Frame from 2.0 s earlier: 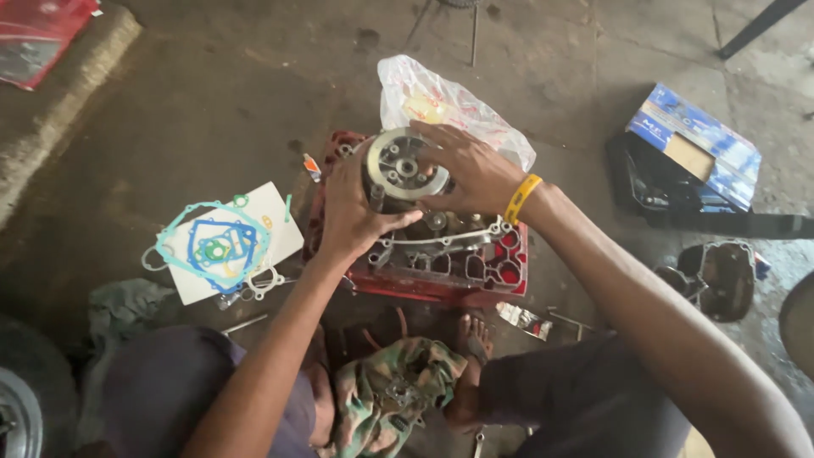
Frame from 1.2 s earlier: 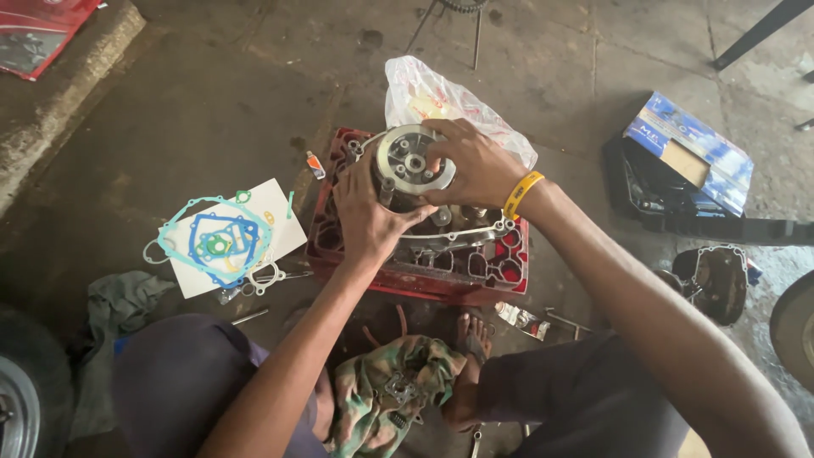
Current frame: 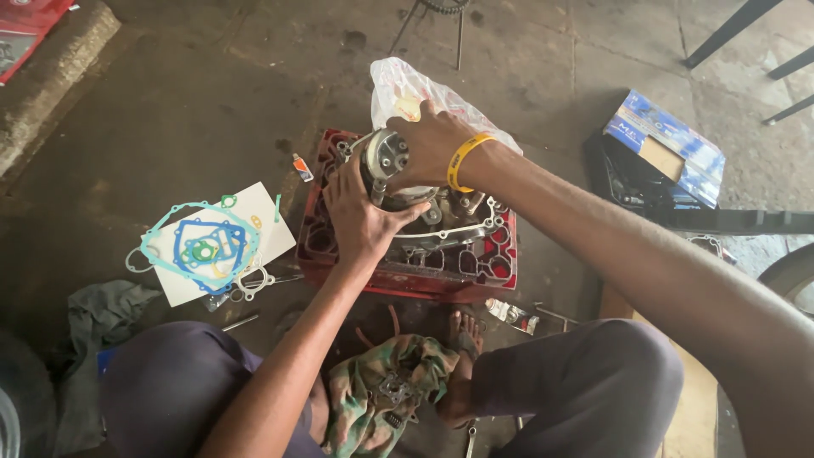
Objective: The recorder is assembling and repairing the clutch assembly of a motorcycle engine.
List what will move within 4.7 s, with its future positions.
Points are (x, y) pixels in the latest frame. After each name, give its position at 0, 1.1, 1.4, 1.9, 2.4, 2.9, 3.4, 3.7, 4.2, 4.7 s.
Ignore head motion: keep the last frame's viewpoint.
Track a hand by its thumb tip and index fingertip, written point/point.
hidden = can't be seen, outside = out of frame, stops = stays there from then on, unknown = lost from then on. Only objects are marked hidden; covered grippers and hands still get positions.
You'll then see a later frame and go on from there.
left hand: (429, 206)/(364, 144) (429, 207)/(364, 144) (430, 207)/(365, 143) (432, 209)/(368, 142) (432, 208)/(366, 141) (432, 209)/(357, 137) (432, 211)/(361, 140) (430, 210)/(361, 140) (401, 213)/(365, 131) (396, 145)/(392, 128)
right hand: (389, 197)/(388, 129) (410, 204)/(382, 130) (426, 205)/(382, 131) (437, 202)/(406, 129) (438, 203)/(408, 124) (450, 190)/(422, 113) (415, 202)/(379, 130) (415, 197)/(376, 135) (425, 140)/(411, 107) (417, 105)/(411, 68)

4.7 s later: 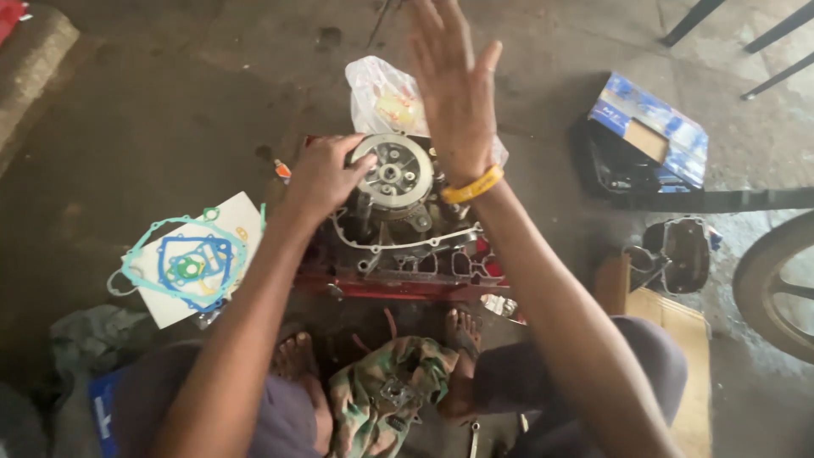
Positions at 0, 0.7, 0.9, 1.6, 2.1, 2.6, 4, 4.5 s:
right hand: (393, 121)/(385, 82) (411, 221)/(429, 148) (415, 219)/(428, 150) (413, 218)/(429, 148) (404, 223)/(431, 148) (408, 209)/(429, 196) (407, 208)/(431, 188) (406, 208)/(424, 191)

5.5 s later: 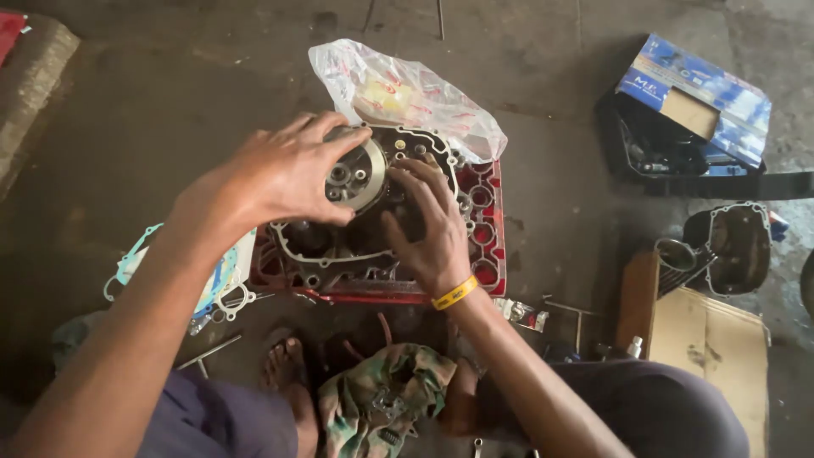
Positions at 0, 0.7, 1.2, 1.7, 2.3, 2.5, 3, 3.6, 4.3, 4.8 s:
round silver clutch assembly: (341, 173) (353, 168) stops
left hand: (342, 225)/(365, 125) (355, 223)/(358, 123) (356, 219)/(357, 116) (356, 216)/(357, 111) (358, 212)/(359, 114) (360, 212)/(360, 116) stops
right hand: (386, 219)/(391, 172) (378, 217)/(392, 168) (377, 215)/(392, 167) (374, 209)/(397, 174) (393, 202)/(399, 177) (391, 199)/(396, 182) (388, 198)/(392, 186) (392, 202)/(397, 180) (397, 193)/(398, 182) (383, 199)/(401, 178)

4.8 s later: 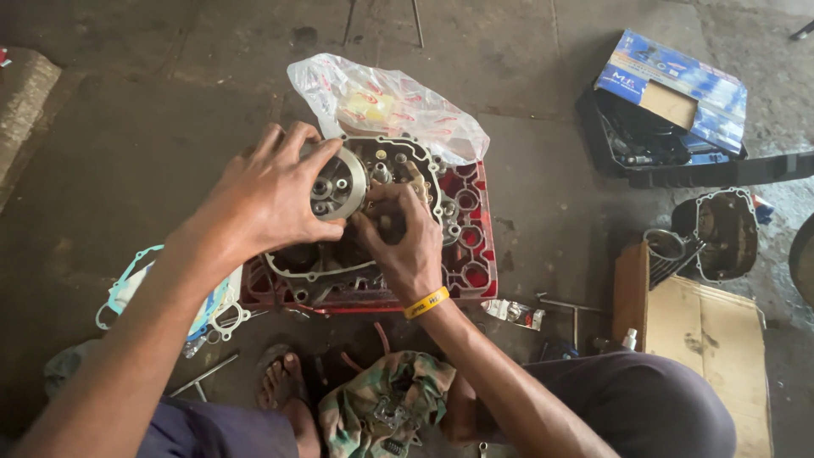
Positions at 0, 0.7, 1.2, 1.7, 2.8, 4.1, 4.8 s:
left hand: (333, 232)/(330, 142) (291, 173)/(280, 133) (296, 158)/(288, 139) (296, 84)/(264, 33) (296, 87)/(266, 39) (299, 145)/(300, 133) (300, 214)/(307, 183)
right hand: (355, 219)/(373, 197) (392, 161)/(379, 136) (392, 53)/outside (385, 88)/(358, 41) (356, 115)/(348, 64) (398, 130)/(401, 86) (410, 266)/(409, 198)

